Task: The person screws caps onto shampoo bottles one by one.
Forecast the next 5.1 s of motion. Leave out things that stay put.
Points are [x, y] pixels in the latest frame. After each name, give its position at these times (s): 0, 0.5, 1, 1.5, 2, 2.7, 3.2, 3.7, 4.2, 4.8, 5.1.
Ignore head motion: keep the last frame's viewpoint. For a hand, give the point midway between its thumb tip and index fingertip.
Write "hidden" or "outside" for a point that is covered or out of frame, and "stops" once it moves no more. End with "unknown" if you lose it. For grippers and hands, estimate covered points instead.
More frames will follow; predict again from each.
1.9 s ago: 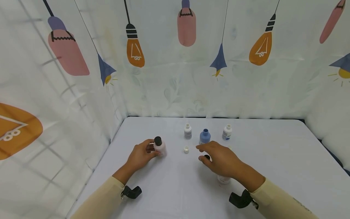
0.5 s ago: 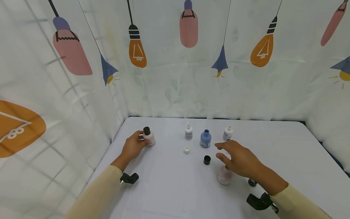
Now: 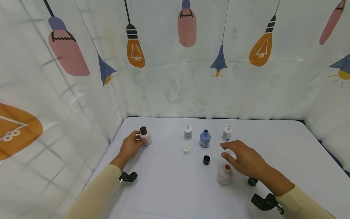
left hand: [137, 137] [136, 138] [133, 141] [146, 150] [174, 160] [192, 170] [199, 172] [206, 176] [210, 177] [214, 177] [216, 176]
right hand: [217, 153] [221, 154] [225, 155] [231, 156] [237, 158] [240, 162] [242, 165] [242, 168] [245, 173] [246, 181] [248, 183]

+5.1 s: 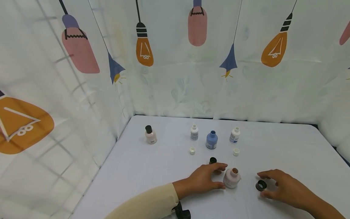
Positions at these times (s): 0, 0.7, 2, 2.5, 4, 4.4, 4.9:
black screw cap: [261, 186] [261, 185] [259, 176] [254, 172] [248, 170] [246, 170] [244, 169]
right hand: [255, 188] [257, 190] [255, 182] [252, 177] [247, 175] [245, 175] [243, 174]

